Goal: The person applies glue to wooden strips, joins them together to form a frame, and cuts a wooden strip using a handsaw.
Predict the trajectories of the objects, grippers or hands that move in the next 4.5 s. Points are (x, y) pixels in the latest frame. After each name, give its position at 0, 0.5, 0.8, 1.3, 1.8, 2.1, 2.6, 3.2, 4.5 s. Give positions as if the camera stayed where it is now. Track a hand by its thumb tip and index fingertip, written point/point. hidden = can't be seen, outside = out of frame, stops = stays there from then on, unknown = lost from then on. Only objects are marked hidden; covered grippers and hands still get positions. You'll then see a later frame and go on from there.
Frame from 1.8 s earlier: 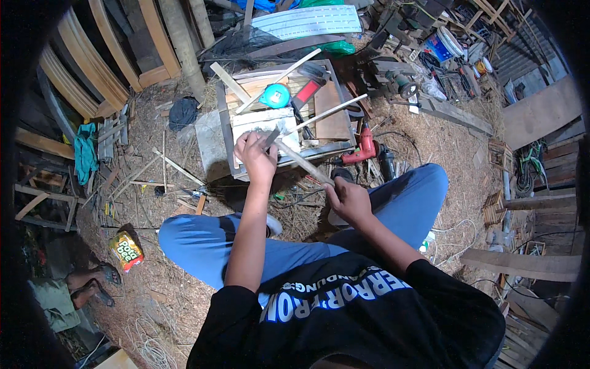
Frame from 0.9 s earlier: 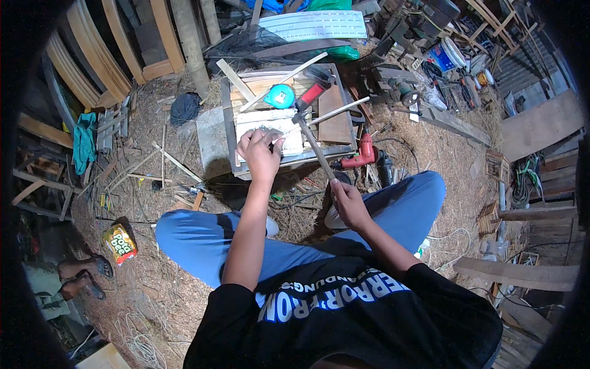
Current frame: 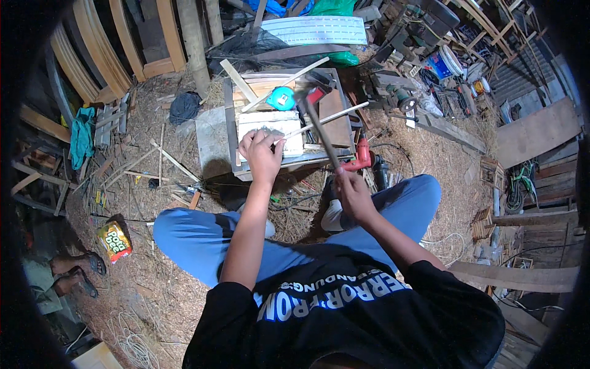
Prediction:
hammer with wooden handle: (323, 136) (314, 148) (324, 138) (319, 143) (324, 144) (322, 146) (325, 148) (290, 131) (300, 132)
long thin wooden strip: (323, 122) (322, 122) (320, 122) (320, 122) (311, 120) (311, 120) (304, 94) (293, 85) (333, 76)
T-shaped joined wooden strips: (258, 101) (258, 101) (258, 101) (258, 101) (258, 101) (258, 101) (258, 101) (258, 101) (247, 112)
left hand: (283, 140)/(280, 136) (283, 140)/(280, 135) (282, 141)/(279, 135) (282, 140)/(277, 136) (278, 136)/(275, 130) (277, 136)/(275, 132) (257, 119)/(257, 118) (239, 112)/(242, 110) (255, 102)/(235, 100)
right hand: (336, 166)/(336, 187) (329, 174)/(332, 193) (338, 169)/(337, 190) (334, 173)/(335, 194) (339, 175)/(339, 196) (337, 177)/(336, 198) (347, 179)/(353, 187) (315, 141)/(322, 136) (303, 65)/(304, 64)

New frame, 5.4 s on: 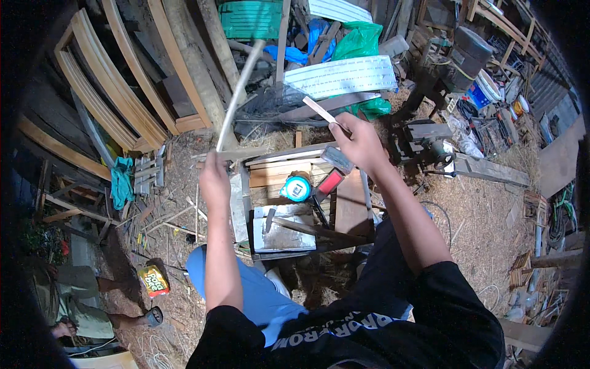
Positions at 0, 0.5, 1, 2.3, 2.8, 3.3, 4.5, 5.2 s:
long thin wooden strip: (347, 129) (349, 155) (362, 154) (360, 72) (354, 51) (322, 60) (229, 154) (226, 160)
T-shaped joined wooden strips: (219, 149) (220, 167) (245, 162) (242, 165) (257, 166) (288, 190) (293, 204) (290, 215)
left hand: (218, 156)/(217, 151) (217, 166)/(227, 167) (243, 162)/(252, 162) (240, 163)/(250, 171) (258, 165)/(266, 169) (261, 168)/(250, 161) (279, 216)/(271, 203) (290, 197)/(284, 186)
right hand: (332, 125)/(335, 124) (340, 126)/(332, 131) (349, 130)/(343, 127) (361, 124)/(353, 109) (351, 131)/(346, 124) (346, 139)/(344, 131) (289, 177)/(292, 164) (286, 179)/(287, 164)

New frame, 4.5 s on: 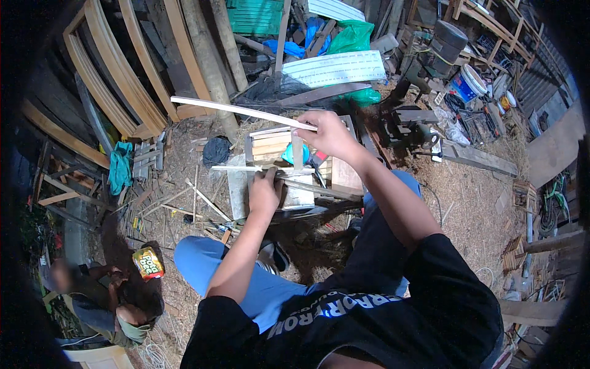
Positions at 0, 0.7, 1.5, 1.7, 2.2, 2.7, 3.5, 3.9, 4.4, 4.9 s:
long thin wooden strip: (243, 111) (240, 118) (241, 109) (241, 112) (237, 122) (235, 119) (234, 108) (257, 113) (264, 102) (273, 73)
T-shaped joined wooden strips: (293, 171) (291, 175) (294, 171) (294, 171) (292, 172) (293, 172) (293, 172) (294, 171) (294, 171) (285, 146)
left hand: (280, 179)/(274, 167) (293, 154)/(288, 145) (291, 153)/(289, 149) (292, 152)/(291, 149) (290, 152)/(289, 147) (290, 152)/(289, 147) (291, 151)/(291, 147) (291, 150)/(290, 146) (293, 150)/(288, 154) (280, 139)/(276, 137)
right hand: (295, 131)/(297, 122) (291, 135)/(292, 124) (304, 132)/(291, 123) (303, 130)/(292, 121) (306, 130)/(296, 124) (304, 122)/(298, 114) (302, 117)/(302, 110) (323, 94)/(322, 88) (336, 89)/(336, 85) (348, 83)/(345, 83)

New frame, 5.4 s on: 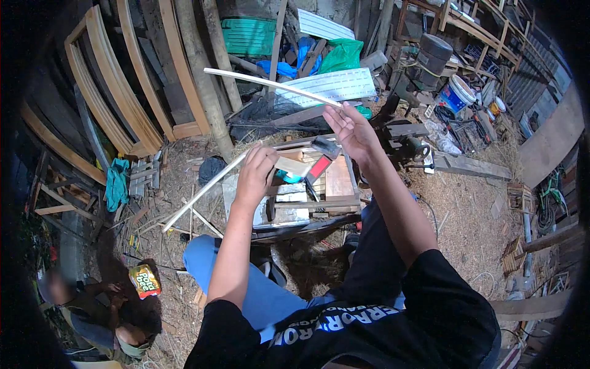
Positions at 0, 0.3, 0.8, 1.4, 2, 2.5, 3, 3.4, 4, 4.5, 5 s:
long thin wooden strip: (277, 85) (298, 91) (298, 74) (292, 86) (294, 89) (331, 118) (311, 107) (313, 126) (296, 133) stops
T-shaped joined wooden strips: (253, 154) (240, 156) (228, 114) (193, 147) (179, 161) (241, 164) (260, 169) (267, 179) stops
left hand: (272, 162)/(274, 155) (272, 157)/(272, 139) (228, 117)/(229, 104) (194, 146)/(192, 145) (162, 126)/(158, 121) (232, 142)/(227, 138) (254, 145)/(252, 140) (261, 154)/(264, 151) (259, 159)/(264, 155) (258, 153)/(264, 148) (257, 153)/(263, 148)
right hand: (344, 101)/(338, 102) (344, 106)/(335, 108) (331, 110)/(331, 109) (321, 123)/(325, 116) (325, 113)/(318, 109) (334, 100)/(330, 93) (300, 105)/(295, 97) (284, 123)/(280, 118) (266, 136)/(263, 131) stops

